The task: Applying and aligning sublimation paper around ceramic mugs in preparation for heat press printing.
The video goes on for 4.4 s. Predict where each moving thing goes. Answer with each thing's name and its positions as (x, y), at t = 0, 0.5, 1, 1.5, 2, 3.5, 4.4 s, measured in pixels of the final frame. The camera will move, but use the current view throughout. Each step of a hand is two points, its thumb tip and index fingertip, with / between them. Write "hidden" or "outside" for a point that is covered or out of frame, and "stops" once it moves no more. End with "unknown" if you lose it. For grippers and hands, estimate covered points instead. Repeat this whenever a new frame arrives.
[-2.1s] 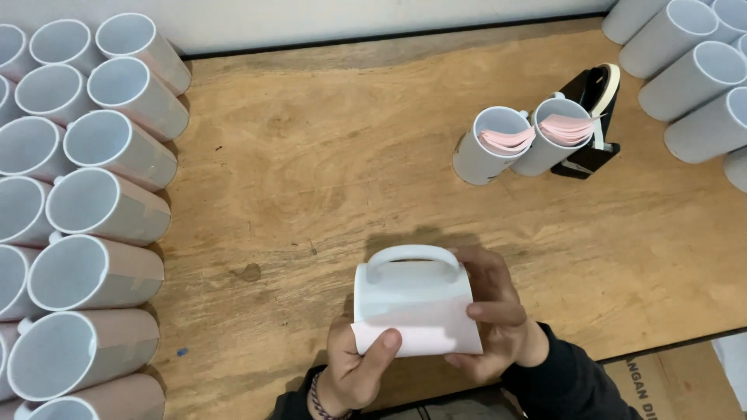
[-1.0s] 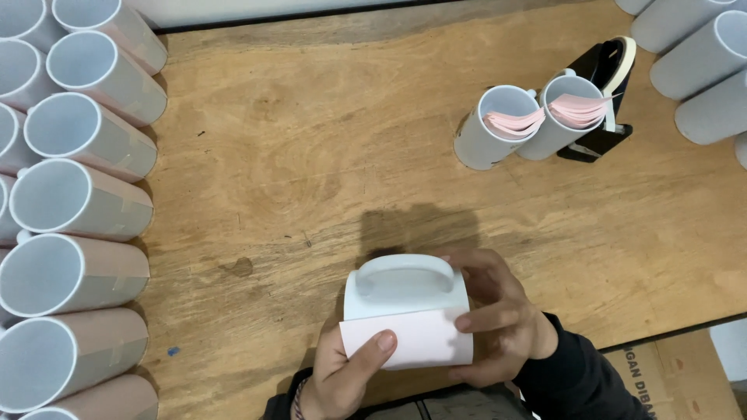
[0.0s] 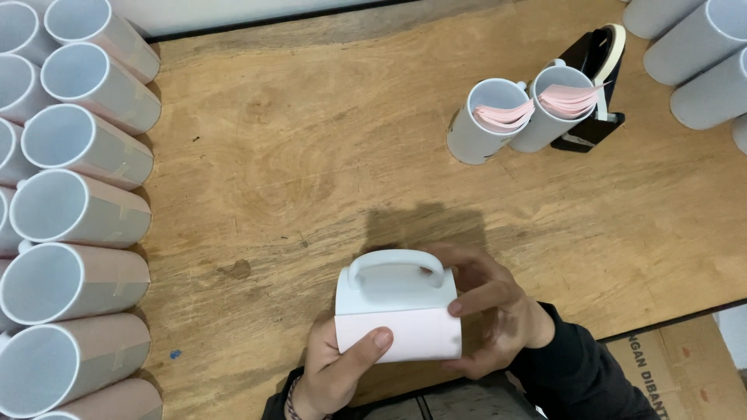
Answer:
white ceramic mug: (397, 303) (398, 311) (391, 304) (397, 303) (406, 306) (428, 360) (435, 372)
pink sublimation paper sheet: (399, 335) (400, 342) (393, 333) (399, 331) (409, 334) (430, 392) (441, 403)
small piece of tape: hidden hidden hidden hidden hidden (453, 358) (450, 390)
left hand: (383, 333)/(398, 314) (385, 339)/(402, 313) (378, 329)/(383, 327) (385, 327)/(393, 321) (396, 331)/(402, 333) (439, 407)/(450, 399) (429, 412)/(445, 395)
right hand: (450, 363)/(454, 316) (448, 362)/(455, 318) (648, 84)/(640, 89) (613, 100)/(613, 111) (606, 125)/(624, 140) (452, 370)/(461, 374) (451, 408)/(444, 372)

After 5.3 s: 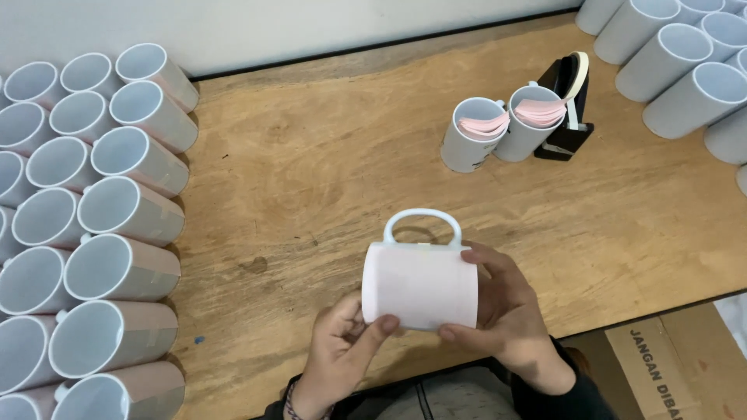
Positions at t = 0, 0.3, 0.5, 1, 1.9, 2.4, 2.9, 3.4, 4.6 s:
white ceramic mug: (420, 281) (421, 289) (414, 291) (413, 292) (379, 274) (384, 264) (394, 265) (403, 266) (386, 289)
pink sublimation paper sheet: (420, 287) (421, 296) (414, 296) (412, 300) (377, 273) (381, 264) (392, 264) (400, 264) (392, 292)
small piece of tape: (423, 246) (425, 255) (417, 257) (415, 262) hidden hidden hidden hidden hidden
small piece of tape: hidden hidden hidden hidden hidden hidden hidden (575, 149) (412, 328)
left hand: (394, 320)/(397, 312) (386, 330)/(392, 305) (382, 331)/(389, 310) (380, 336)/(383, 320) (352, 307)/(349, 294) (360, 296)/(356, 281) (370, 298)/(372, 293) (379, 302)/(380, 296) (392, 341)/(390, 344)
right hand: (444, 331)/(466, 259) (449, 348)/(468, 268) (454, 340)/(463, 269) (448, 345)/(458, 269) (622, 124)/(617, 110) (581, 110)/(582, 114) (575, 134)/(592, 137) (581, 147)/(579, 157) (415, 321)/(451, 324)

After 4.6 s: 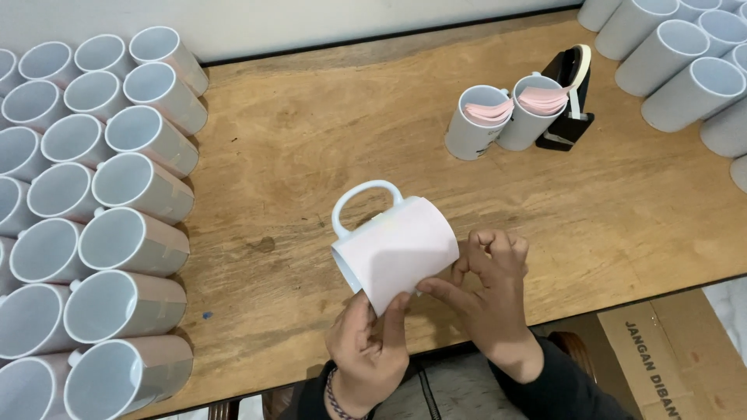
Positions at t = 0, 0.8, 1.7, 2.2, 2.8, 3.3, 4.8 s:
white ceramic mug: (394, 250) (412, 278) (367, 261) (369, 245) (368, 242) (367, 243) (413, 247)
pink sublimation paper sheet: hidden hidden hidden hidden (533, 96) (533, 89) (412, 241)
left hand: (401, 297)/(398, 300) (385, 286)/(390, 264) (281, 267)/(341, 236) (285, 249)/(349, 227) (285, 246)/(352, 222) (286, 250)/(345, 222) (404, 238)/(406, 226)
right hand: (421, 283)/(455, 288) (429, 324)/(445, 231) (539, 88)/(537, 94) (543, 89)/(539, 97) (538, 87)/(540, 102) (539, 86)/(541, 73) (437, 277)/(432, 224)

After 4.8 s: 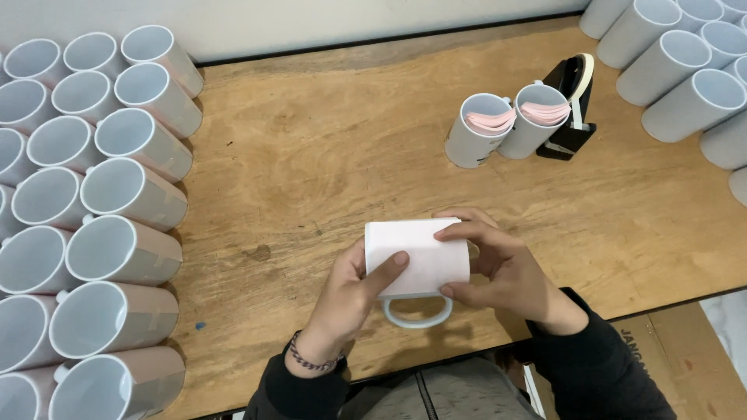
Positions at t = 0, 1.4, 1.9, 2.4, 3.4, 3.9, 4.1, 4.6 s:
white ceramic mug: (417, 262) (396, 275) stops
pink sublimation paper sheet: (417, 257) (398, 277) stops
left hand: (408, 255)/(410, 241) (388, 269)/(392, 249) (384, 264)/(387, 249) (379, 264)/(390, 250) (381, 272)/(390, 263) (379, 270)/(387, 258) stops
right hand: (442, 295)/(437, 238) (425, 316)/(425, 244) (424, 316)/(421, 241) (422, 319)/(419, 244) (426, 319)/(424, 251) (426, 321)/(423, 249) (428, 319)/(421, 243) (433, 319)/(427, 245)

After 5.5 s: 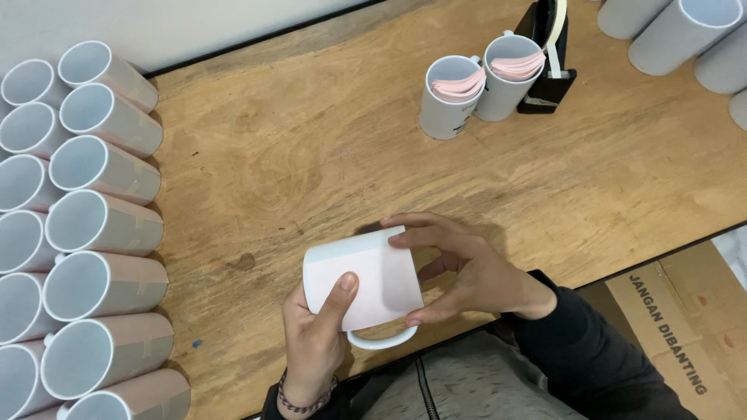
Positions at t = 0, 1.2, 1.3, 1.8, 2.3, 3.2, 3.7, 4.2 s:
white ceramic mug: (362, 281) (362, 288) (362, 288) (360, 284) (365, 282) (388, 294) (384, 307) (378, 303)
pink sublimation paper sheet: (364, 287) (360, 296) (360, 296) (360, 291) (366, 289) (392, 305) (390, 321) (383, 318)
small piece of tape: hidden hidden hidden hidden hidden (439, 263) (391, 273) (385, 276)
left hand: (350, 278)/(356, 259) (342, 286)/(352, 268) (342, 286)/(349, 265) (344, 282)/(354, 268) (350, 279)/(359, 263) (381, 299)/(396, 279) (381, 317)/(392, 286) (384, 320)/(389, 303)
right hand: (409, 326)/(392, 244) (613, 65)/(614, 53) (602, 59)/(600, 62) (561, 58)/(561, 62) (557, 83)/(559, 85) (441, 270)/(431, 276) (395, 282)/(392, 286) (392, 286)/(402, 230)

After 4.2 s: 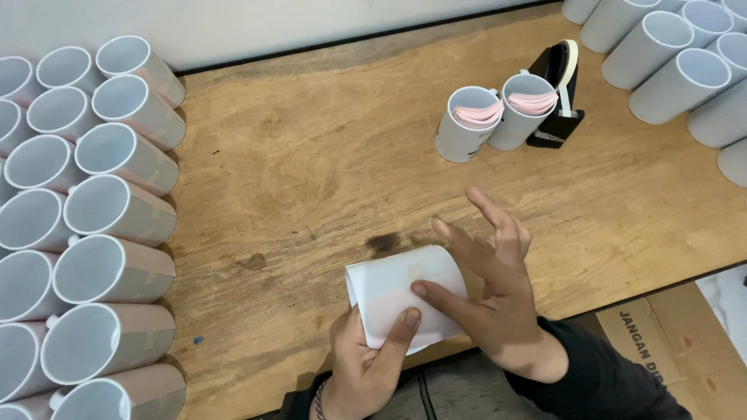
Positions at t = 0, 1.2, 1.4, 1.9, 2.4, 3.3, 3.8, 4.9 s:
white ceramic mug: (405, 299) (396, 295) (399, 293) (411, 282) (406, 285) (404, 272) (387, 264) (396, 268)
pink sublimation paper sheet: (411, 313) (399, 297) (401, 294) (411, 280) (406, 283) (403, 268) (387, 257) (397, 262)
small piece of tape: (416, 273) (399, 257) (402, 254) (414, 241) (413, 243) hidden hidden hidden
left hand: (412, 315)/(414, 300) (380, 283)/(389, 274) (385, 288)/(393, 263) (383, 322)/(380, 307) (379, 327)/(373, 306) (384, 305)/(378, 301) (372, 299)/(366, 290) (384, 303)/(379, 293)
right hand: (420, 284)/(438, 230) (437, 341)/(439, 251) (437, 337)/(441, 260) (451, 328)/(460, 235) (458, 324)/(460, 240) (453, 307)/(451, 213) (583, 101)/(577, 116) (566, 135)/(564, 145)

